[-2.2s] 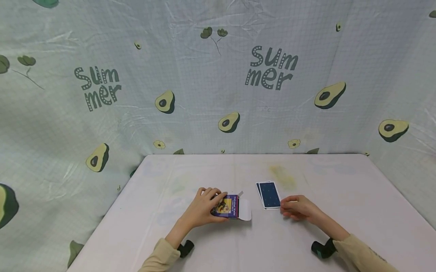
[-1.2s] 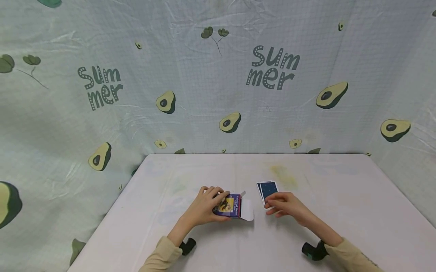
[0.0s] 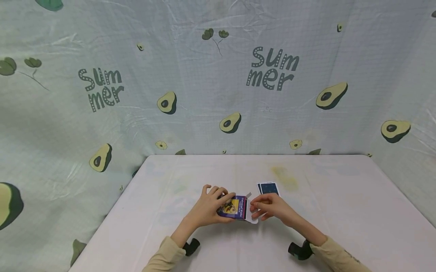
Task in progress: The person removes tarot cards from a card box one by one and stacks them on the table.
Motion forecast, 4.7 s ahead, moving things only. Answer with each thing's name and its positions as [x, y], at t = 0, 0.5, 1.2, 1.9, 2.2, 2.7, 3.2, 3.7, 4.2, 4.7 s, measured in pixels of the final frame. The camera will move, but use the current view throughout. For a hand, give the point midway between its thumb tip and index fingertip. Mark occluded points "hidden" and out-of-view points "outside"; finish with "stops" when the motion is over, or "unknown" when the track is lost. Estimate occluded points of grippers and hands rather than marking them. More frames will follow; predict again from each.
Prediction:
blue-backed tarot card: hidden hidden [249, 212] [252, 212] [252, 213] [254, 213] [255, 214] stops
right hand: [249, 205] [247, 205] [247, 205] [250, 203] [251, 204] [257, 205] [261, 206] [264, 207] stops

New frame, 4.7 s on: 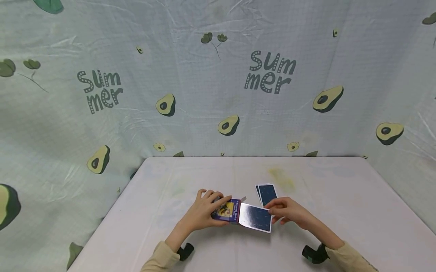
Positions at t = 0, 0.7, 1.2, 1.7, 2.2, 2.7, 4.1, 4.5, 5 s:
blue-backed tarot card: [255, 218] [259, 215] [266, 210] [274, 201] [279, 196] [273, 196] stops
right hand: [264, 210] [270, 209] [277, 206] [282, 207] [284, 203] [280, 199] [277, 199] [278, 201] [279, 203]

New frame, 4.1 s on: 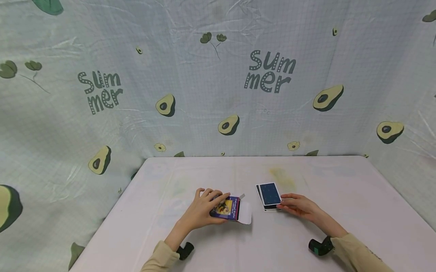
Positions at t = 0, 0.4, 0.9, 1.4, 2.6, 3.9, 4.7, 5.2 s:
purple tarot card box: [225, 208] [226, 207] [227, 208] [228, 209] [229, 206] [231, 210] [234, 212] [235, 213]
right hand: [277, 199] [278, 200] [280, 202] [280, 202] [272, 204] [253, 202] [246, 207] [245, 210]

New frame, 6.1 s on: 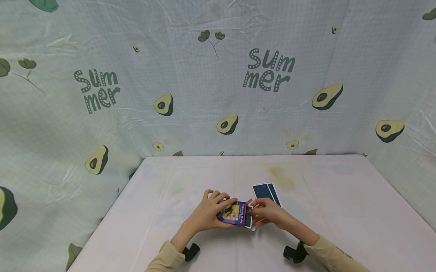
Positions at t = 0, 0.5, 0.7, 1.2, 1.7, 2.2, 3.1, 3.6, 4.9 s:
purple tarot card box: [232, 212] [230, 212] [230, 212] [227, 211] [225, 211] [225, 210] [221, 207] stops
blue-backed tarot card: [249, 217] [250, 217] [251, 216] [253, 217] [255, 216] [258, 216] [270, 205] [274, 196] [267, 196]
left hand: [233, 214] [231, 213] [230, 212] [228, 212] [227, 212] [226, 212] [222, 208] stops
right hand: [246, 210] [248, 210] [250, 209] [257, 208] [263, 208] [269, 207] [282, 204] [287, 202] [276, 201]

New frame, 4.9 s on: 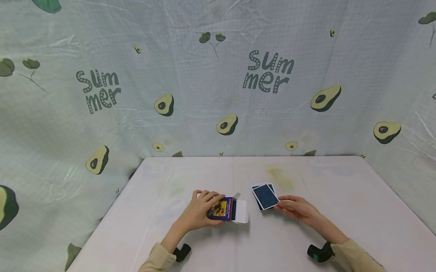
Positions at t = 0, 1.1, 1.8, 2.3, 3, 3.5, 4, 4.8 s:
right hand: [275, 201] [276, 201] [279, 202] [281, 201] [282, 200] [275, 201] [267, 202] [255, 201]

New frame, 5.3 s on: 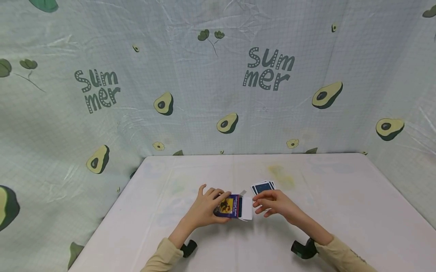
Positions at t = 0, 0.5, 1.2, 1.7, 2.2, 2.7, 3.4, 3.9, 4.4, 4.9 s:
blue-backed tarot card: hidden hidden [246, 211] [247, 213] [248, 213] [250, 212] [252, 213] [254, 213] [256, 213] [261, 213]
right hand: [252, 200] [248, 205] [243, 205] [245, 208] [247, 209] [249, 206] [255, 206] [261, 205] [266, 205] [273, 205]

